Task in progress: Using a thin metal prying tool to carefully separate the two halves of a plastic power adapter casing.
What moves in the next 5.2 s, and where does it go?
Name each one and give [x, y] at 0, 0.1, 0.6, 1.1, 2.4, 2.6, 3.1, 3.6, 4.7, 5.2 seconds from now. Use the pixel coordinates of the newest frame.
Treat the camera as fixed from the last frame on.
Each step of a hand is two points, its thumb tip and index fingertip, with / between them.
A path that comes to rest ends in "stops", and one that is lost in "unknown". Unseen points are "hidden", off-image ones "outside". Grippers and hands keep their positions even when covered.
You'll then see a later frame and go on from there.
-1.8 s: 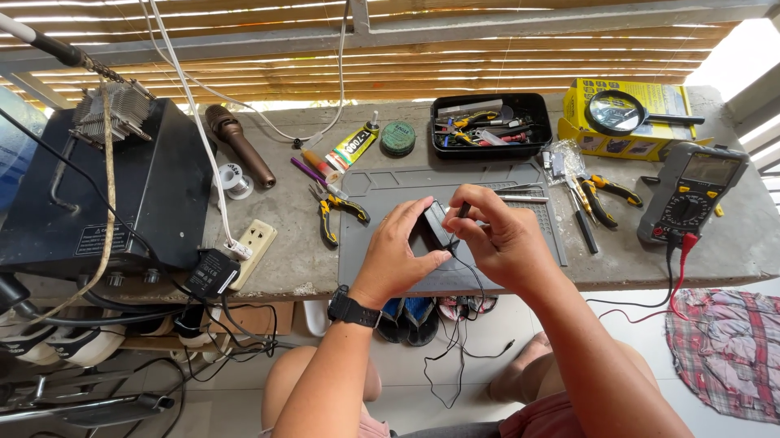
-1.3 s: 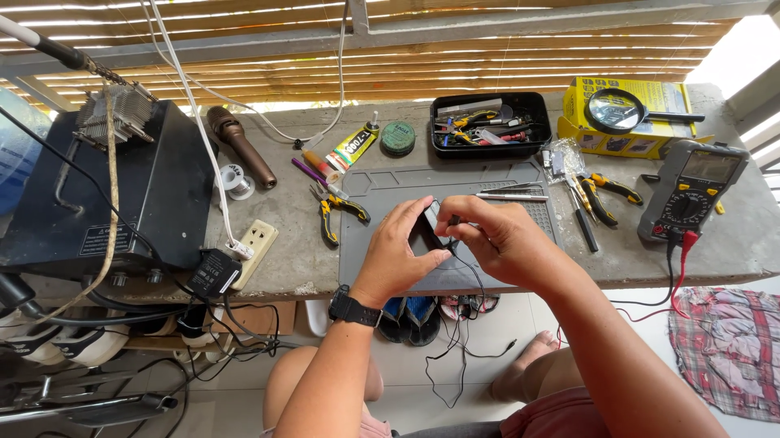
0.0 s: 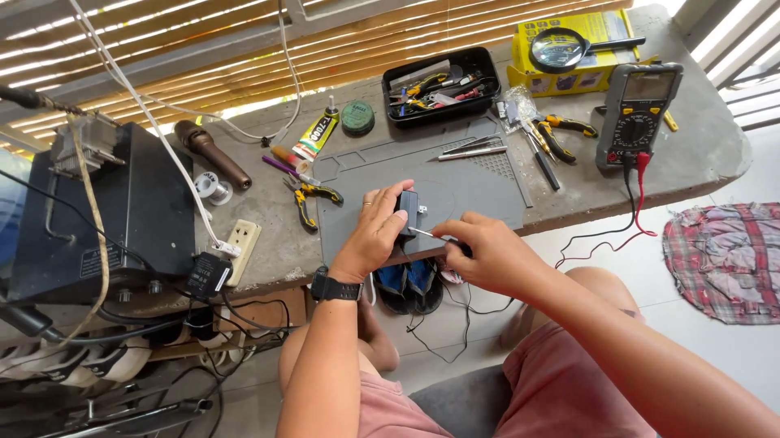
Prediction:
black-handled thin metal prying tool: [446, 241] [450, 242] [454, 243] [456, 245] [438, 241] [437, 243] [443, 242] [436, 244] [429, 233] [428, 237]
left hand: [401, 216]/[412, 183] [400, 210]/[413, 183] [418, 178]/[410, 196] [422, 168]/[423, 206] [421, 189]/[424, 207] [423, 189]/[425, 208] [421, 187]/[425, 204] [419, 190]/[424, 207] stops

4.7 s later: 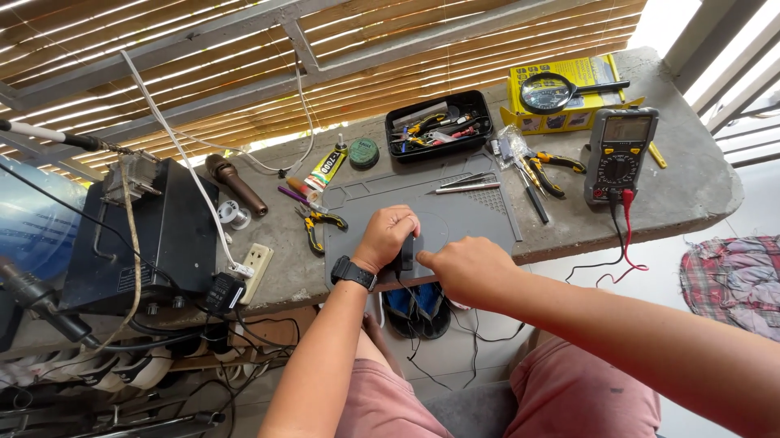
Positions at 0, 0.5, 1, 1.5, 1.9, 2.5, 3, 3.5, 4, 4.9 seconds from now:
black power adapter with cord: [408, 253] [409, 254] [410, 252] [408, 252] [403, 247] [385, 252] [379, 258] [383, 246] [382, 244] [377, 259]
black-handled thin metal prying tool: [423, 260] [422, 264] [426, 262] [422, 264] [417, 260] hidden hidden hidden [387, 242] [363, 230]
left hand: [413, 221]/[416, 238] [414, 221]/[417, 238] [415, 221]/[417, 238] [416, 221]/[419, 238] [399, 206]/[405, 218] [384, 268]/[379, 229] [389, 266]/[386, 256] [387, 264]/[382, 217] [386, 261]/[380, 213] [405, 265]/[362, 245]
right hand: [451, 270]/[424, 257] [438, 267]/[425, 266] [431, 271]/[419, 278] [430, 264]/[421, 267] [431, 267]/[430, 268] [399, 246]/[398, 247] [392, 247]/[392, 246] [398, 235]/[405, 236] [399, 235]/[398, 239] [370, 227]/[363, 225]

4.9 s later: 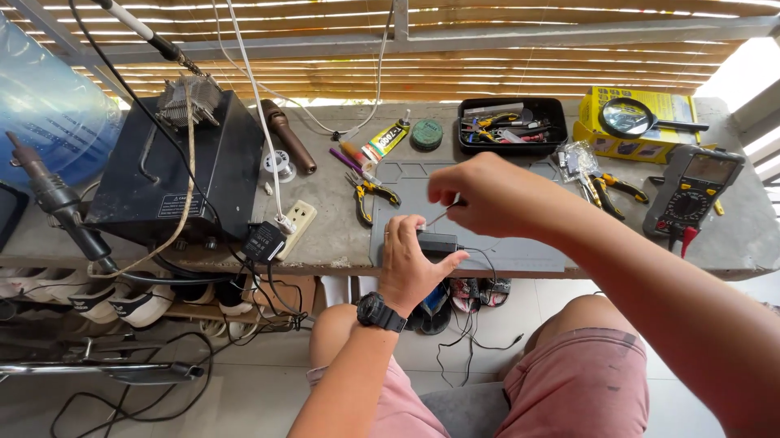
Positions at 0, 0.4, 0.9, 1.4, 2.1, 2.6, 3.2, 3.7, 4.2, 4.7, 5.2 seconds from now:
black-handled thin metal prying tool: [446, 211] [517, 215] [484, 222] [474, 214] [467, 222] [468, 227] [469, 232] [465, 208] [447, 223] [445, 283] [446, 283]
left hand: [464, 256]/[423, 227] [462, 254]/[433, 236] [459, 252]/[439, 235] [456, 255]/[439, 239] [455, 256]/[439, 237] [446, 253]/[441, 234] [455, 254]/[441, 237] [456, 257]/[441, 240] [452, 260]/[439, 241] [444, 253]/[438, 236] [451, 261]/[439, 238]
right hand: [456, 210]/[446, 206] [526, 211]/[534, 189] [484, 220]/[485, 216] [466, 212]/[467, 210] [459, 229]/[455, 232] [448, 264]/[449, 272] [461, 235]/[456, 230] [454, 227]/[452, 220] [447, 236]/[447, 234] [451, 258]/[443, 263] [455, 248]/[451, 257]

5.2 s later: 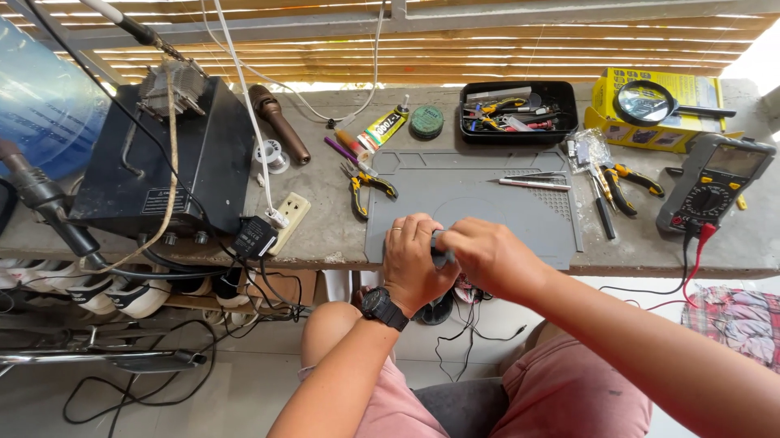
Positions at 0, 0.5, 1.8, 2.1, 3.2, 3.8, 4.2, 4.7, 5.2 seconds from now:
black-handled thin metal prying tool: [443, 282] [445, 282] [475, 204] [469, 203] [441, 222] [450, 229] [504, 216] [503, 216] [497, 219]
left hand: [449, 258]/[438, 234] [440, 246]/[440, 232] [462, 250]/[408, 212] [461, 249]/[415, 218] [455, 246]/[417, 216] [452, 249]/[419, 216] [457, 248]/[419, 207] [459, 249]/[439, 219] [457, 248]/[439, 219]
right hand: [453, 245]/[449, 255] [446, 251]/[438, 257] [456, 219]/[461, 207] [453, 218]/[455, 207] [444, 230]/[442, 230] [449, 236]/[447, 233] [483, 223]/[485, 221] [481, 227]/[528, 181] [475, 230]/[516, 186]

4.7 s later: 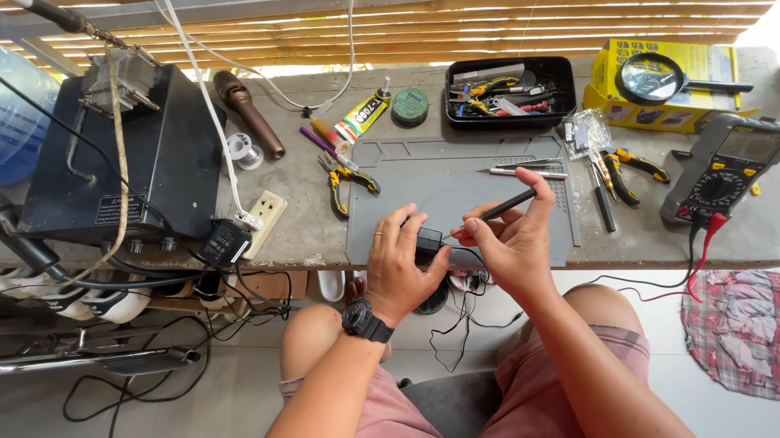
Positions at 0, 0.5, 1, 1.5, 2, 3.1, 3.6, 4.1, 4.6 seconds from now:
black-handled thin metal prying tool: [494, 212] [487, 215] [497, 224] [495, 225] [489, 230] [449, 267] hidden hidden hidden
left hand: [447, 247]/[425, 215] [445, 246]/[425, 216] [451, 253]/[411, 204] [447, 252]/[417, 208] [447, 252]/[421, 222] stops
right hand: [470, 223]/[521, 172] [464, 228]/[508, 177] [498, 223]/[517, 206] [495, 224]/[514, 206] [494, 234]/[500, 228] [467, 282]/[444, 241] [470, 275]/[446, 237] [478, 273]/[451, 238] [470, 261]/[451, 236]

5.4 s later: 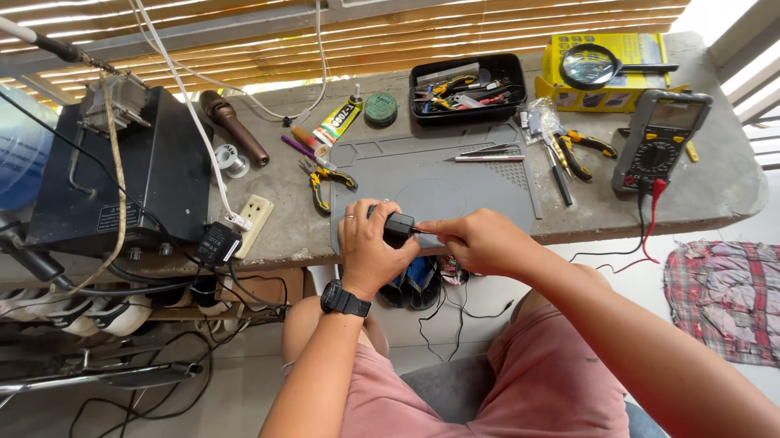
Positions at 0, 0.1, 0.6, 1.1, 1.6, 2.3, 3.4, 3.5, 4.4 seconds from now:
black power adapter with cord: [395, 226] [395, 227] [396, 223] [395, 221] [395, 219] [406, 226] [426, 221] [421, 222] [407, 225]
black-handled thin metal prying tool: [425, 232] [425, 234] hidden hidden hidden [463, 246] [466, 243] [464, 244] [422, 256]
left hand: [414, 235]/[396, 218] [412, 238]/[397, 218] [414, 228]/[394, 213] [415, 228]/[394, 211] [412, 232]/[395, 209] [394, 254]/[411, 191] [428, 219]/[442, 195] [428, 211]/[438, 194] [396, 191]/[407, 204]
right hand: [449, 240]/[423, 227] [449, 244]/[420, 230] [432, 259]/[415, 226] [435, 257]/[417, 221] [441, 250]/[422, 220] [462, 251]/[450, 233] [464, 241]/[453, 234] [460, 242]/[448, 234] [435, 265]/[419, 258]

